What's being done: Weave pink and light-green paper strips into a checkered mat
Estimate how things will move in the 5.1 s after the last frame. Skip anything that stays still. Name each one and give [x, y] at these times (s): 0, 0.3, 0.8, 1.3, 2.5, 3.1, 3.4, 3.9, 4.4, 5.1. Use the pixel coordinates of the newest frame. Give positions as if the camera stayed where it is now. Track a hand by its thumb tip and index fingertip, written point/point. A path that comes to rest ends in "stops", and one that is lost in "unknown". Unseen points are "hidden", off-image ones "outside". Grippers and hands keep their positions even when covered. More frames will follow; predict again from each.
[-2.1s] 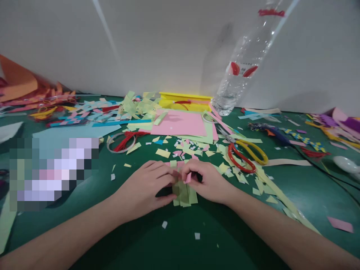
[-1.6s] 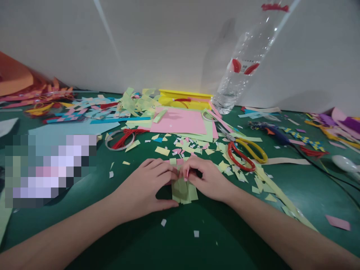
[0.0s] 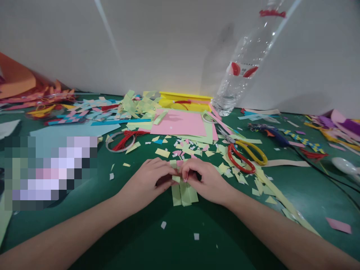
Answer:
left hand: [172, 180]/[178, 177] [174, 179]/[175, 179] [166, 172]/[164, 177] [172, 166]/[168, 174] [168, 184]/[167, 170] [167, 184]/[169, 171] [168, 179]/[171, 162] [167, 187]/[173, 156] [168, 183]/[174, 157] [168, 184]/[174, 157]
right hand: [187, 175]/[186, 182] [188, 176]/[186, 183] [183, 178]/[177, 177] [182, 180]/[178, 183] [181, 194]/[170, 183] [181, 199]/[172, 188] [187, 171]/[177, 162] unknown

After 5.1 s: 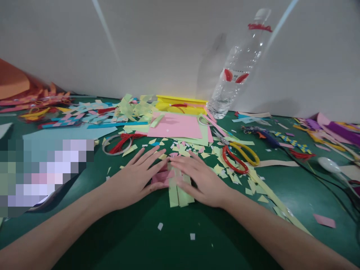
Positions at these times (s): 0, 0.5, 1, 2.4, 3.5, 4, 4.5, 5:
pink and light-green woven paper mat: [176, 182] [177, 182] [177, 182] [178, 189] [167, 191] [172, 196] [169, 189] [167, 189]
left hand: [165, 185]/[171, 159] [164, 188]/[170, 165] [164, 185]/[169, 167] [165, 178]/[168, 157] [167, 171]/[168, 164] [161, 190]/[178, 170] [165, 185]/[175, 173] [161, 169]/[164, 165]
right hand: [178, 184]/[169, 165] [184, 183]/[180, 168] [186, 167]/[183, 159] [183, 173]/[179, 150] [180, 175]/[176, 184] [192, 162]/[172, 181] [190, 160]/[188, 162] [177, 197]/[169, 184]

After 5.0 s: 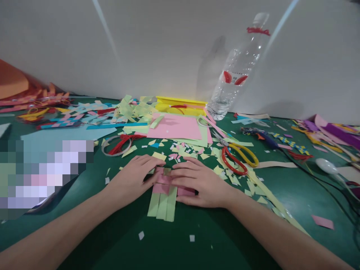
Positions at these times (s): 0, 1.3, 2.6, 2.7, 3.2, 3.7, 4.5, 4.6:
pink and light-green woven paper mat: [166, 191] [179, 194] stops
left hand: [161, 170]/[164, 166] [172, 189]/[180, 186] [160, 172]/[166, 157] [161, 175]/[167, 158] [164, 172]/[169, 170] [162, 175]/[166, 173] [158, 177]/[160, 180] [157, 177]/[159, 180]
right hand: [177, 199]/[169, 185] [185, 172]/[180, 173] [187, 166]/[182, 170] [187, 166]/[181, 170] [187, 167]/[181, 170] [187, 167]/[181, 171] [177, 195]/[176, 186] [177, 195]/[176, 187]

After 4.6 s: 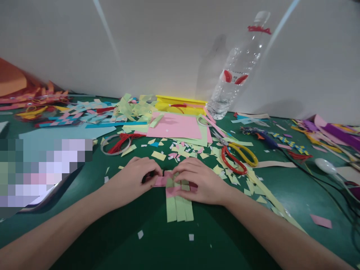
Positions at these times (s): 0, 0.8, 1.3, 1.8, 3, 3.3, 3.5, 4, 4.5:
left hand: [157, 177]/[159, 179] [158, 183]/[161, 188] [158, 188]/[155, 187] [158, 188]/[156, 187] [160, 186]/[155, 190] [159, 185]/[155, 189] [161, 186]/[157, 190] [159, 187]/[158, 190] [159, 189]/[160, 187]

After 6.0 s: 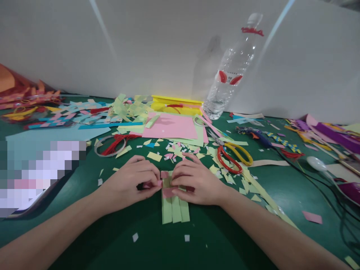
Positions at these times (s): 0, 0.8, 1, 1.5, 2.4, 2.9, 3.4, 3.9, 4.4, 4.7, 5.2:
left hand: [159, 184]/[152, 190] [158, 186]/[157, 187] [156, 186]/[156, 185] [155, 185]/[148, 188] [155, 184]/[151, 186] [155, 187]/[160, 190] [156, 186]/[159, 189] [156, 184]/[151, 189] [157, 184]/[153, 189] [155, 184]/[154, 188] [154, 185]/[147, 187]

